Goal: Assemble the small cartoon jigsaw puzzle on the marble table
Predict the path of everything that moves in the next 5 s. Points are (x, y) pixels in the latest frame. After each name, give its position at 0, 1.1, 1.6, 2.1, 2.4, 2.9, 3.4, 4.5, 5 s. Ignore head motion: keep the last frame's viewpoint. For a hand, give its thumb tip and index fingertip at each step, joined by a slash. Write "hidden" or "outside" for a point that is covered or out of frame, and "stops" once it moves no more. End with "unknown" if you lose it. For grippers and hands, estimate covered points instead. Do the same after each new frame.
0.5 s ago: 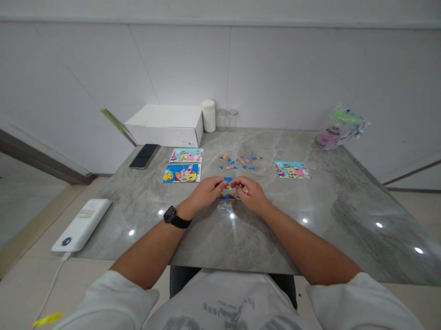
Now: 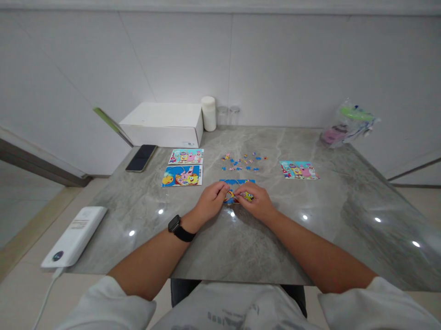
left hand: (229, 186)/(225, 196) (222, 190)/(222, 189) (224, 199)/(221, 198) (225, 199)/(221, 198) (225, 199)/(221, 198) (224, 199)/(222, 198) (214, 184)/(218, 186) (208, 176)/(209, 167) (206, 172)/(208, 168)
right hand: (237, 195)/(234, 196) (236, 195)/(231, 194) (233, 196)/(229, 197) (233, 198)/(229, 199) (233, 198)/(228, 200) (232, 200)/(229, 201) (237, 190)/(232, 190) (259, 169)/(255, 168) (241, 158)/(239, 156)

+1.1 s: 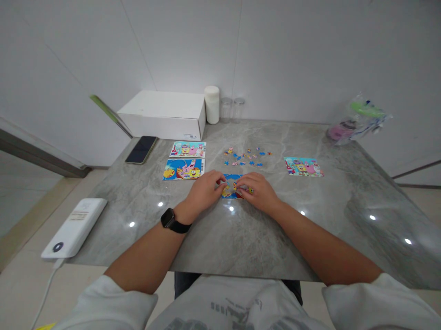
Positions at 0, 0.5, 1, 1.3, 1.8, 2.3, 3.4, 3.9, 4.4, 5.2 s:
left hand: (226, 184)/(226, 184) (227, 194)/(224, 192) (228, 194)/(224, 193) (228, 194)/(224, 193) (227, 194)/(225, 193) (217, 178)/(221, 180) (211, 170)/(213, 161) (209, 166)/(211, 161) (210, 168)/(212, 160) (213, 170)/(218, 163)
right hand: (239, 189)/(235, 189) (236, 191)/(232, 192) (236, 193)/(232, 194) (236, 193)/(231, 194) (236, 195)/(232, 196) (241, 184)/(236, 185) (263, 164)/(259, 163) (245, 152)/(243, 150) (232, 152)/(229, 151) (235, 150)/(231, 148)

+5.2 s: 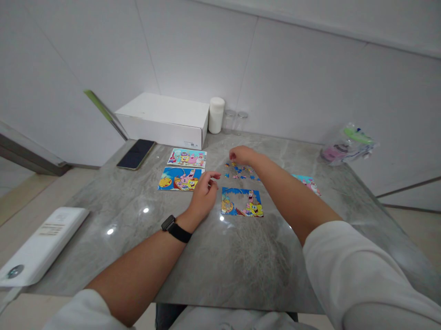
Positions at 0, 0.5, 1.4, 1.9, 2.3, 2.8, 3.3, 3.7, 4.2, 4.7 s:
yellow and blue jigsaw piece: (230, 160) (232, 163) (238, 177) (237, 195) (235, 195) (233, 196) (232, 196) (231, 198) (227, 197) (227, 198)
left hand: (214, 183)/(220, 176) (215, 184)/(222, 177) (222, 188)/(228, 183) (235, 196)/(231, 198) (232, 194)/(229, 197) (233, 194)/(228, 197) (231, 194)/(227, 199) (221, 185)/(221, 188) (222, 195)/(226, 191) (224, 199)/(228, 195)
right hand: (235, 162)/(231, 160) (236, 166)/(233, 163) (239, 179)/(238, 173) (239, 196)/(237, 186) (240, 194)/(235, 188) (236, 200)/(232, 194) (236, 200)/(230, 196) (235, 201)/(231, 199) (232, 207)/(228, 207) (231, 207)/(227, 207)

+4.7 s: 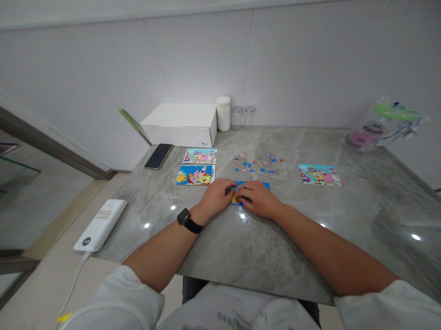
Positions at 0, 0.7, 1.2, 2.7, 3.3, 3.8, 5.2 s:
left hand: (233, 192)/(237, 188) (234, 193)/(237, 189) (236, 195)/(238, 188) (224, 171)/(221, 188) (222, 168)/(221, 181) (222, 170)/(222, 178) (223, 171)/(226, 177)
right hand: (240, 199)/(236, 199) (245, 194)/(239, 196) (246, 196)/(238, 199) (261, 177)/(252, 181) (286, 161)/(283, 161) (278, 168)/(273, 167) (265, 157)/(260, 156)

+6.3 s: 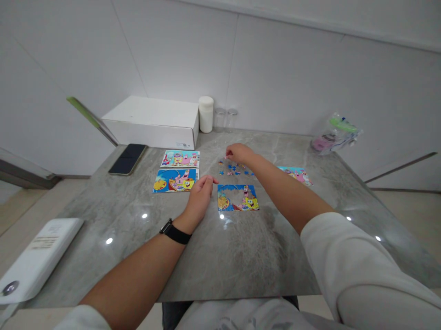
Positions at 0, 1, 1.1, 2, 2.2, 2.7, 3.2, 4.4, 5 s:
pink and red jigsaw piece: (227, 157) (242, 181) (246, 186) (235, 194) (235, 197) (235, 197) (236, 195) (231, 201) (231, 202)
left hand: (212, 176)/(216, 184) (222, 183)/(222, 190) (228, 190)/(225, 192) (230, 191)/(227, 195) (231, 192)/(227, 196) (231, 190)/(228, 196) (223, 192)/(225, 190) (227, 205)/(231, 203) (228, 205)/(234, 204)
right hand: (228, 160)/(226, 158) (240, 183)/(238, 179) (240, 187)/(240, 183) (235, 197)/(232, 192) (235, 199)/(233, 199) (235, 197)/(234, 198) (237, 197)/(234, 196) (237, 203)/(233, 205) (239, 201)/(233, 205)

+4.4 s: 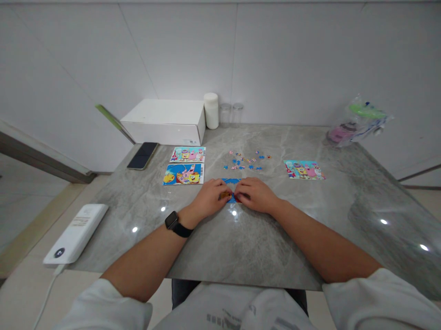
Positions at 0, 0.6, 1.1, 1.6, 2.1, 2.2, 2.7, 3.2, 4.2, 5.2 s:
left hand: (229, 197)/(233, 196) (230, 198)/(236, 198) (230, 198)/(236, 198) (230, 198)/(235, 198) (225, 182)/(225, 187) (215, 174)/(214, 186) (205, 166)/(207, 179) (211, 161)/(214, 167) (216, 160)/(219, 160) (217, 158)/(218, 169)
right hand: (239, 196)/(235, 198) (242, 195)/(235, 198) (243, 192)/(236, 196) (247, 187)/(238, 190) (264, 167)/(259, 166) (265, 164)/(259, 164) (270, 157)/(262, 163) (273, 155)/(264, 162) (273, 158)/(269, 156) (265, 161)/(261, 159)

